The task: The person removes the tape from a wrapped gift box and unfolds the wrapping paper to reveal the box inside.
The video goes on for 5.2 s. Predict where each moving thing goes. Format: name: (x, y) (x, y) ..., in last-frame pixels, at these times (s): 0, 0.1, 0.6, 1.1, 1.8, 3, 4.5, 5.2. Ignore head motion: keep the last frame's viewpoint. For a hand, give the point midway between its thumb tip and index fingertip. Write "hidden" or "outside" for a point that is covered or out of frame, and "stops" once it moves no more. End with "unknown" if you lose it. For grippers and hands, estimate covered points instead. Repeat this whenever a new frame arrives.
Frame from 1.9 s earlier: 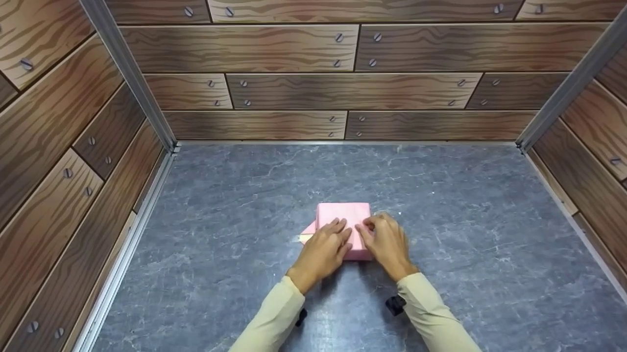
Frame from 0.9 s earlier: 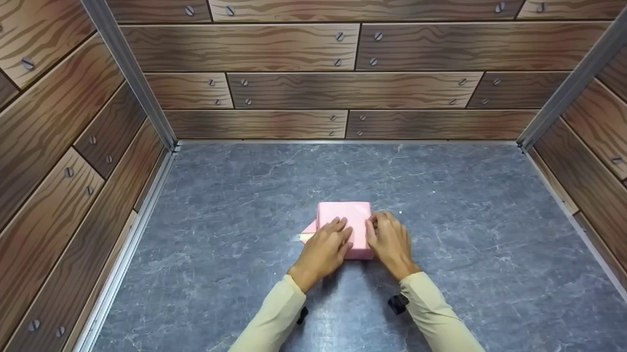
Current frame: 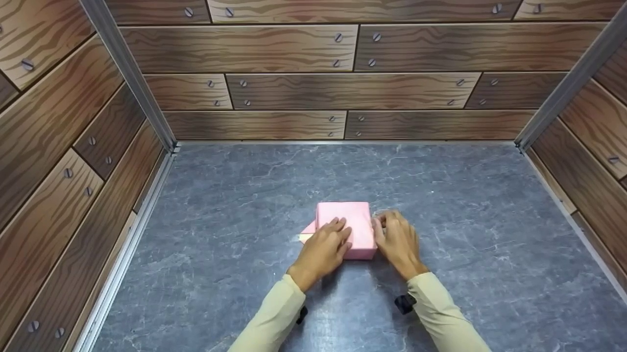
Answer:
pink wrapping paper with cream underside: (344, 228) (344, 228) (344, 228) (344, 228) (345, 228) (345, 229) (347, 222) (348, 214)
piece of clear tape: (374, 221) (375, 221) (379, 222) (386, 225) (397, 223) hidden hidden hidden
right hand: (384, 224) (386, 224) (390, 226) (397, 226) (403, 226) (382, 243) (384, 248) (391, 243)

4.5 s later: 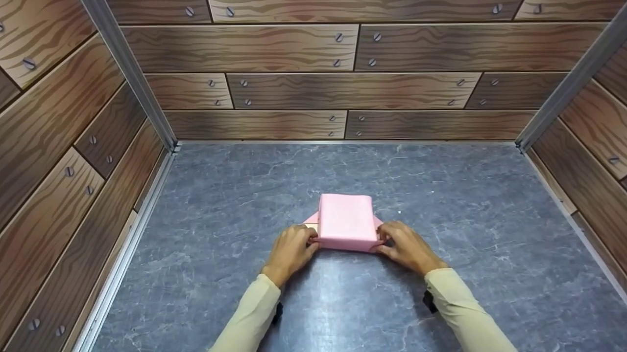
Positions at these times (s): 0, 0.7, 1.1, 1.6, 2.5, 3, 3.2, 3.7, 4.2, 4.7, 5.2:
pink wrapping paper with cream underside: (347, 222) (348, 213) (347, 210) (347, 211) (348, 214) (350, 218) (350, 220) (348, 237) (352, 251) stops
left hand: (328, 244) (333, 239) (331, 235) (332, 235) (331, 236) (330, 239) (329, 239) (322, 245) (316, 258) (329, 276) (330, 286)
right hand: (384, 248) (391, 243) (389, 241) (383, 235) (382, 242) (385, 244) (386, 246) (391, 249) (400, 253) (392, 263) (392, 270)

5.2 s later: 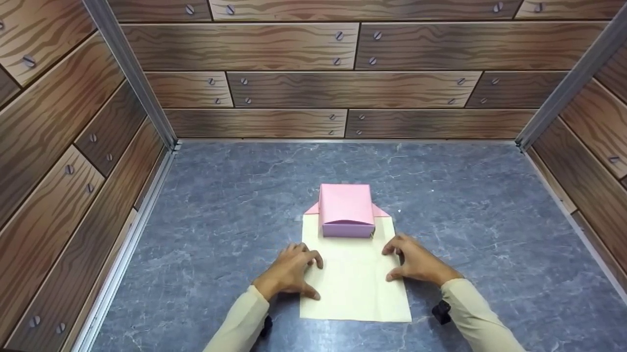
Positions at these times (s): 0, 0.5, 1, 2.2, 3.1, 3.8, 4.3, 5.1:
left hand: (330, 285) (332, 270) (343, 246) (337, 215) (327, 204) (329, 200) (327, 199) (327, 206)
right hand: (391, 268) (389, 267) (382, 249) (385, 218) (377, 210) (377, 202) (380, 201) (382, 203)

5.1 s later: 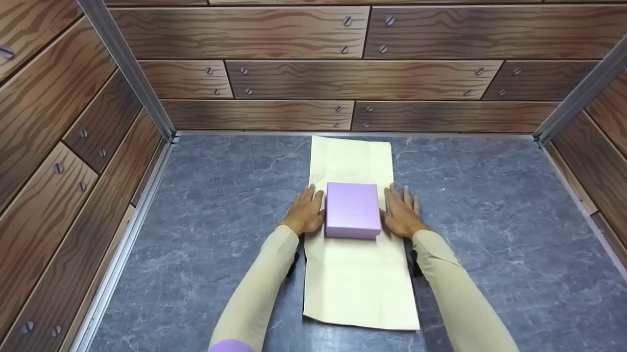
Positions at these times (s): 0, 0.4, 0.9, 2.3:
left hand: (331, 205) (333, 223) (337, 244) (330, 213)
right hand: (390, 202) (390, 213) (386, 232) (387, 209)

